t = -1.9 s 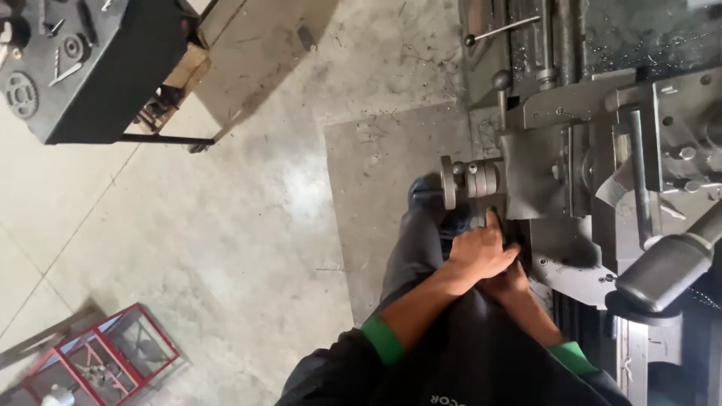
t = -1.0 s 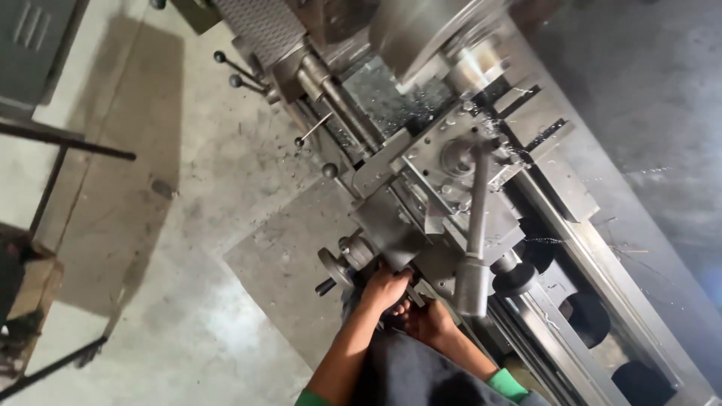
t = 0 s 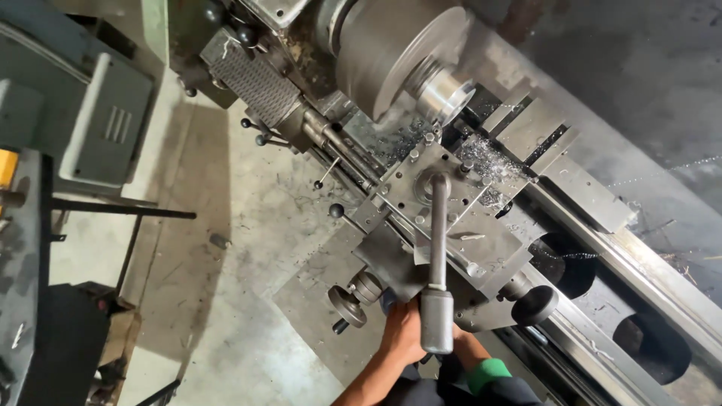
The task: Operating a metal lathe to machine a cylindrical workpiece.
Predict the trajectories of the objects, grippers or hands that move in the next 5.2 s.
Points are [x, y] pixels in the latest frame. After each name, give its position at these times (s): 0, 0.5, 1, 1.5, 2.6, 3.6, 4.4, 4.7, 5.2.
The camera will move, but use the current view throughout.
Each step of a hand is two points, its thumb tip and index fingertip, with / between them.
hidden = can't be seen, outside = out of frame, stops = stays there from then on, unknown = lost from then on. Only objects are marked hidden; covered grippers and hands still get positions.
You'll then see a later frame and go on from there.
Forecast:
metal cross-slide handwheel with dial: [347, 306] [347, 306] [362, 312] [362, 312] [346, 315] stops
left hand: [449, 334]/[441, 306] [446, 359]/[429, 317] [377, 330]/[349, 285] [378, 334]/[346, 283] [436, 317]/[440, 329] [445, 329]/[409, 314] [417, 302]/[422, 309] [433, 323]/[399, 308] [418, 319]/[419, 314]
right hand: [454, 347]/[443, 352] [438, 315]/[425, 321] [434, 315]/[427, 320] [433, 320]/[426, 327] [431, 325]/[425, 341] [445, 325]/[426, 332] [437, 317]/[423, 324] [444, 320]/[426, 325] [443, 324]/[427, 333]

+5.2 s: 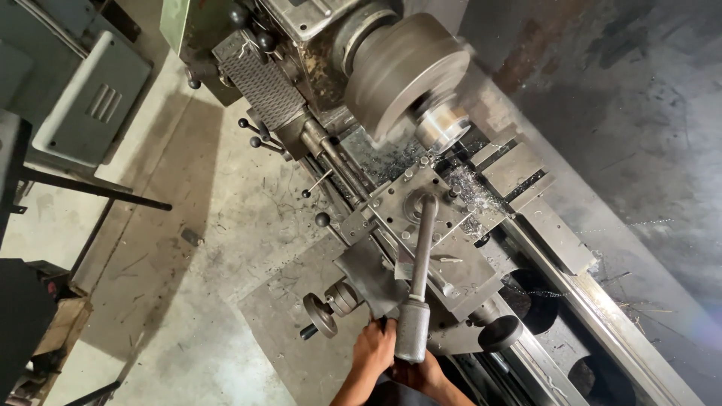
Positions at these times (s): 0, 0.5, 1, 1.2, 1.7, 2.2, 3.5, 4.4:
carriage handwheel with black handle: [398, 353] [394, 350] [390, 359] [397, 354] [402, 360] [389, 341] [399, 352] [402, 355]
left hand: [388, 333]/[390, 328] [385, 321]/[390, 325] [410, 374]/[403, 342] [413, 371]/[409, 333] [398, 363]/[389, 332] [341, 336]/[315, 284] [410, 327]/[404, 340] [413, 339]/[390, 322]
right hand: [411, 342]/[395, 349] [408, 344]/[390, 355] [396, 365]/[395, 331] [409, 341]/[402, 328] [417, 336]/[402, 340] [398, 329]/[393, 334] [398, 366]/[396, 354] [415, 345]/[400, 352]

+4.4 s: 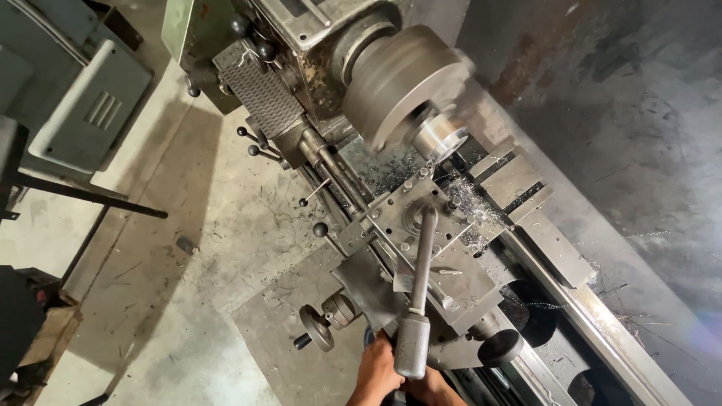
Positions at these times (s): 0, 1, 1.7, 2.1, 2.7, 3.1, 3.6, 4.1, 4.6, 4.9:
carriage handwheel with black handle: [398, 368] [394, 364] [390, 362] [401, 377] [382, 368] [380, 369] [390, 379] stops
left hand: [410, 351]/[387, 333] [397, 357]/[365, 329] [391, 347]/[365, 325] [414, 378]/[399, 333] [355, 359]/[352, 334] [339, 360]/[320, 301] [412, 384]/[380, 342] [406, 358]/[400, 334] [397, 352]/[393, 335] [404, 354]/[367, 337]
right hand: [411, 358]/[396, 364] [409, 353]/[386, 356] [406, 353]/[400, 361] [416, 352]/[402, 355] [411, 348]/[395, 353] [397, 353]/[384, 352] [409, 356]/[391, 358] [406, 355]/[392, 354] [385, 383]/[390, 348] [407, 355]/[392, 355]

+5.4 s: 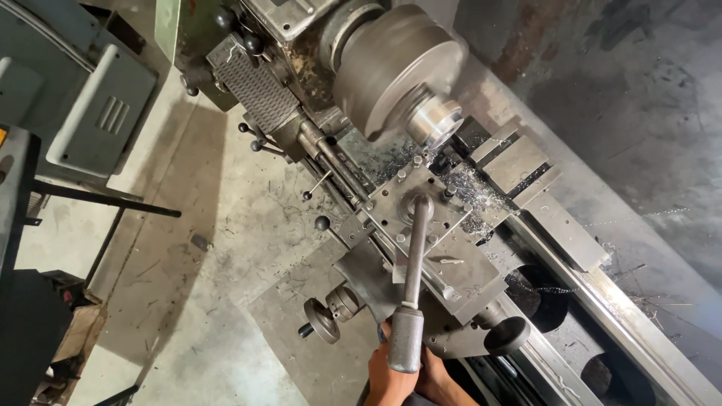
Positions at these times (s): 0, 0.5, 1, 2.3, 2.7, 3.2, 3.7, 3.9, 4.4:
carriage handwheel with black handle: [403, 363] [399, 365] [398, 364] [400, 362] [397, 358] [403, 357] [415, 358] [420, 364] [399, 338]
left hand: [416, 351]/[385, 326] [411, 343]/[405, 327] [405, 313]/[394, 308] [392, 359]/[396, 327] [391, 339]/[390, 325] [409, 369]/[408, 332] [416, 373]/[400, 324] [418, 388]/[408, 337] [343, 342]/[317, 287]
right hand: [418, 340]/[398, 342] [417, 338]/[400, 345] [420, 338]/[401, 341] [416, 352]/[405, 356] [413, 351]/[400, 353] [408, 334]/[399, 345] [428, 351]/[417, 349] [429, 343]/[418, 347] [417, 347]/[391, 331]

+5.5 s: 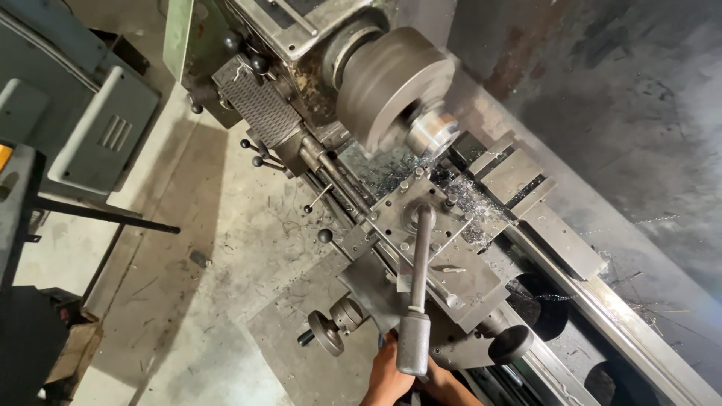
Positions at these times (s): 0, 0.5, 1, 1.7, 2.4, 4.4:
left hand: [416, 352]/[408, 340] [408, 344]/[405, 337] [411, 338]/[381, 320] [419, 346]/[396, 335] [405, 333]/[404, 342] [415, 356]/[387, 341]
right hand: [418, 350]/[403, 356] [402, 379]/[404, 352] [418, 347]/[404, 353] [427, 347]/[410, 349] [412, 346]/[397, 353] [414, 376]/[403, 376]

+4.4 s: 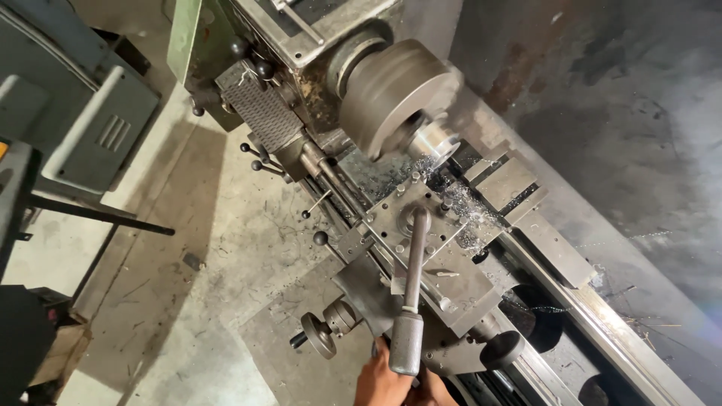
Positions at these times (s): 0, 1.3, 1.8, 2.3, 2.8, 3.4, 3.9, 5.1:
carriage handwheel with black handle: [404, 374] [395, 367] [393, 359] [394, 372] [403, 376] [396, 376] [403, 369] [403, 372]
left hand: [410, 362]/[383, 347] [351, 354]/[343, 315] [339, 358]/[321, 306] [406, 379]/[373, 340] [407, 353]/[392, 341] [404, 344]/[397, 357] [411, 351]/[373, 331] [403, 347]/[397, 342]
right hand: [407, 383]/[395, 383] [418, 351]/[405, 359] [404, 351]/[391, 343] [417, 358]/[401, 363] [418, 359]/[406, 359] [398, 385]/[397, 357] [413, 358]/[400, 359] [411, 355]/[395, 359]

